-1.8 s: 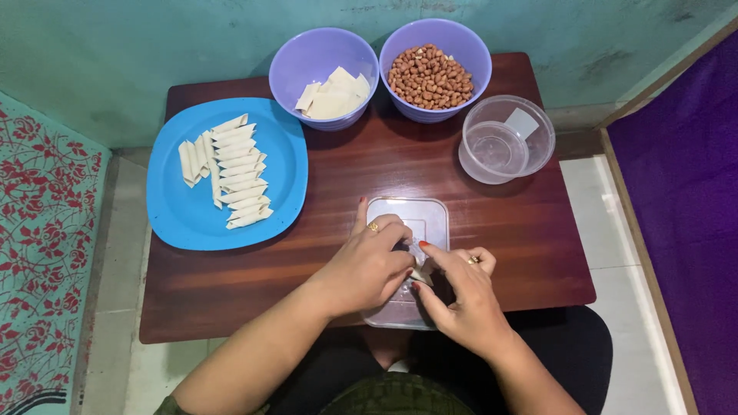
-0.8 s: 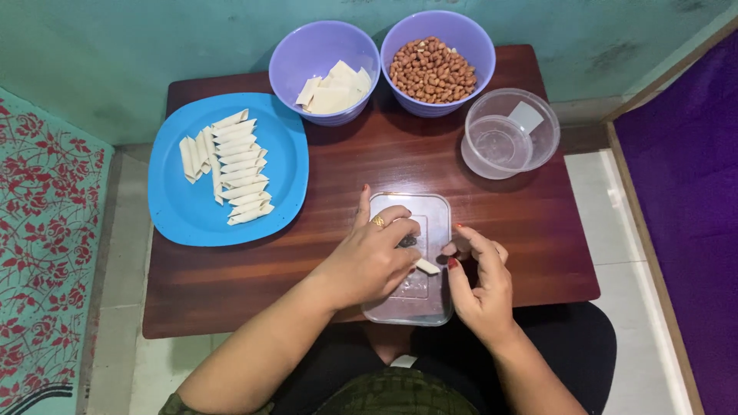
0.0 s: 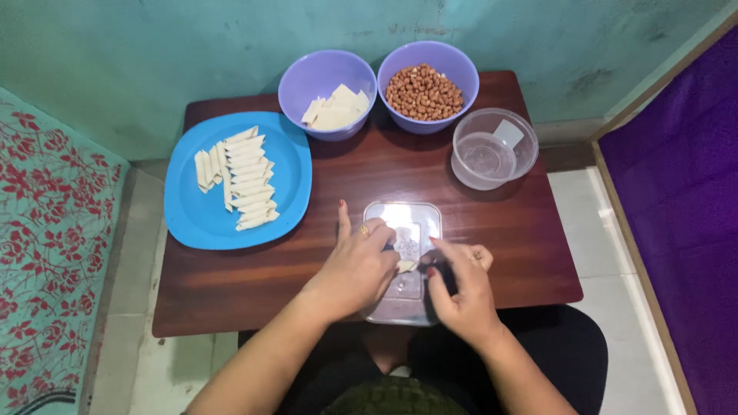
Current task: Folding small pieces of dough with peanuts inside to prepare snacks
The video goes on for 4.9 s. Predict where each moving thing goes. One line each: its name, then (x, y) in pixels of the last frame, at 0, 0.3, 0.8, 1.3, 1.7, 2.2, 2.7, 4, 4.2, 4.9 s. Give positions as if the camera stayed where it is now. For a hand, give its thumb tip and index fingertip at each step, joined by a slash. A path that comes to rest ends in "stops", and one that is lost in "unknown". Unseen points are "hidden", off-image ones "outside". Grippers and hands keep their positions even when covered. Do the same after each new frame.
left hand: (397, 268)/(390, 262) (394, 261)/(386, 267) (395, 259)/(389, 261) (400, 261)/(399, 254) (401, 260)/(401, 256) (404, 264)/(402, 257) (403, 256)/(397, 251) (404, 267)/(402, 257) (402, 269)/(401, 259) (401, 255)/(399, 251)
right hand: (428, 271)/(430, 240) (425, 279)/(409, 245) (418, 269)/(407, 231) (424, 257)/(422, 220) (413, 263)/(408, 225) (411, 261)/(408, 225) (413, 260)/(407, 226) (432, 250)/(423, 229) (424, 257)/(416, 237) (415, 262)/(406, 231)

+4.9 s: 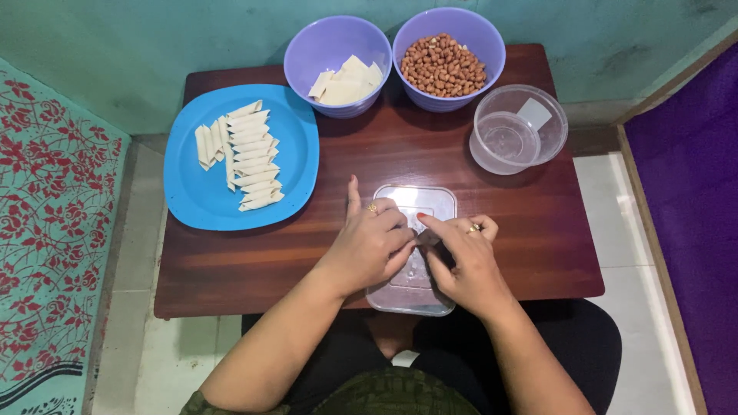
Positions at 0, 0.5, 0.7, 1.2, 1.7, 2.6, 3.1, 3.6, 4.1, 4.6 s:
rolled dough piece: (415, 241) (419, 233) (412, 226) (399, 227) (411, 204) (425, 194) stops
left hand: (414, 244)/(411, 239) (414, 236)/(410, 229) (409, 235)/(409, 229) (401, 222)/(404, 228) (413, 200)/(409, 207) (418, 202)/(422, 186) (419, 196)/(422, 189) (419, 202)/(419, 172) stops
right hand: (427, 251)/(420, 219) (450, 234)/(442, 206) (447, 246)/(427, 220) (438, 256)/(424, 239) (413, 207)/(410, 193) (419, 198)/(418, 192) (415, 206)/(417, 188) (416, 207)/(417, 194) (419, 201)/(424, 193) (418, 203)/(418, 185)

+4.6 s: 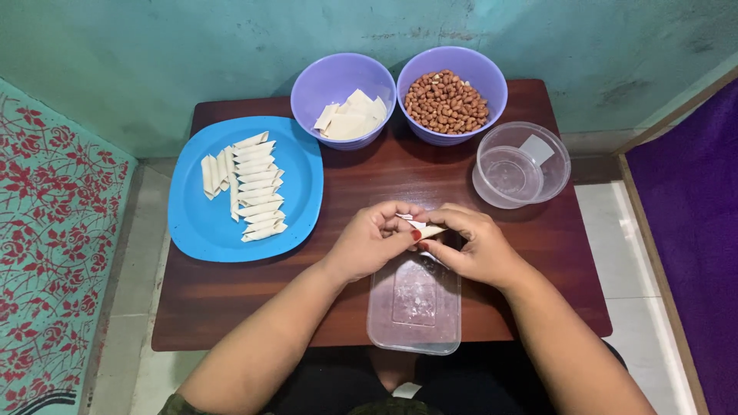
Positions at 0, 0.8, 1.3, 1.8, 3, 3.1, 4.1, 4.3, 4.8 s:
rolled dough piece: (424, 231) (419, 235) (413, 228) (399, 223) (217, 207) (218, 206) (229, 203) stops
left hand: (417, 236)/(420, 212) (421, 241)/(421, 216) (411, 234)/(412, 221) (407, 235)/(406, 215) (217, 215)/(220, 203) (219, 212)/(220, 200) (229, 231)/(222, 197) (222, 230)/(217, 198) (340, 121)/(345, 116)
right hand: (417, 242)/(417, 224) (420, 247)/(417, 230) (441, 275)/(431, 209) (437, 273)/(413, 226) (438, 237)/(432, 205) (438, 237)/(432, 205) (426, 239)/(420, 217) (419, 243)/(417, 224) (420, 239)/(415, 231)

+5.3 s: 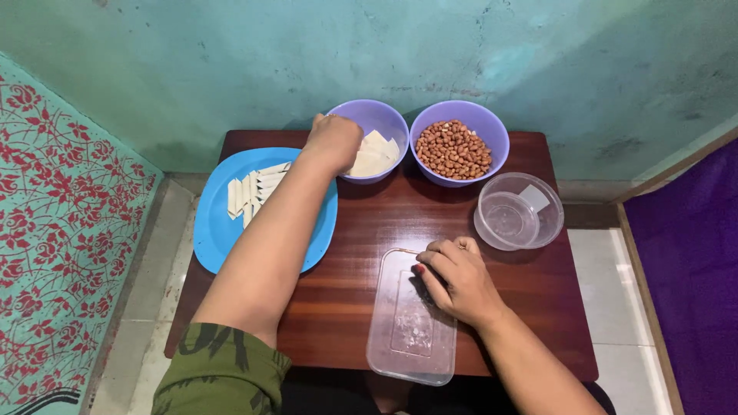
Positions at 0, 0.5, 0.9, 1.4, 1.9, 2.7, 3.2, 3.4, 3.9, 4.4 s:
square dough sheet: hidden (403, 215) (420, 223) (420, 228) (419, 231) (417, 235) (406, 307) (406, 325) (412, 322) (410, 315)
square dough sheet: hidden (401, 210) (418, 220) (417, 226) (415, 227) (354, 127) (364, 135) stops
left hand: (352, 150)/(350, 148) (385, 215)/(385, 204) (413, 234)/(410, 227) (422, 246)/(420, 237) (421, 250)/(418, 244) (356, 145)/(359, 139) (400, 302)/(399, 284) (401, 316)/(408, 311) (415, 315)/(425, 304) (400, 311)/(405, 301)
right hand: (419, 268)/(418, 260) (427, 253)/(425, 247) (423, 238)/(424, 227) (414, 254)/(422, 231) (414, 257)/(423, 236) (435, 236)/(432, 234) (421, 311)/(413, 298) (451, 320)/(444, 304) (470, 312)/(470, 310) (456, 320)/(454, 312)

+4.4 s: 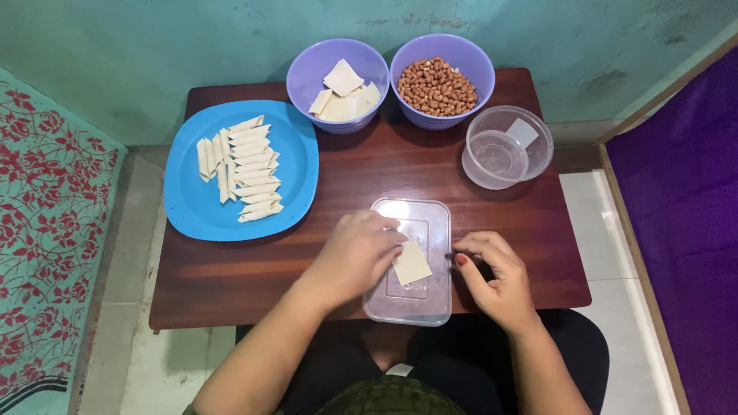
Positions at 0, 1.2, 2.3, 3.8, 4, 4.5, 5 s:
pinch of peanuts: hidden hidden (431, 76) hidden (409, 258) (400, 267) hidden
left hand: (399, 254)/(403, 244) (430, 219)/(418, 207) (411, 190)/(408, 180) (385, 269)/(395, 251) (390, 301)/(396, 259) (393, 297)/(396, 260) (407, 295)/(398, 296)
right hand: (457, 255)/(455, 249) (510, 175)/(487, 149) (431, 79)/(434, 77) (419, 270)/(417, 260) (418, 262)/(415, 256) (412, 273)/(413, 268) (417, 285)/(420, 279)

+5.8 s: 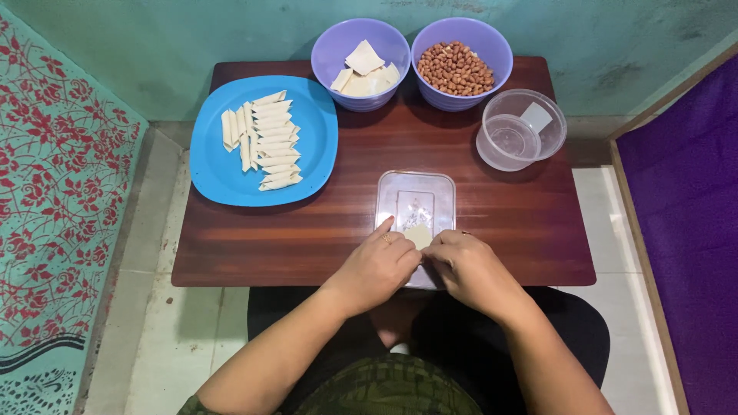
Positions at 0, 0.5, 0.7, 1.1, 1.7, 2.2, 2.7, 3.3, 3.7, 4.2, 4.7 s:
right hand: (435, 265)/(426, 265) (433, 267)/(425, 261) (424, 264)/(423, 256) (423, 259)/(425, 253) (428, 264)/(425, 253) (427, 262)/(424, 254) (427, 260)/(426, 252) (426, 256)/(428, 251) (427, 255)/(427, 249) stops

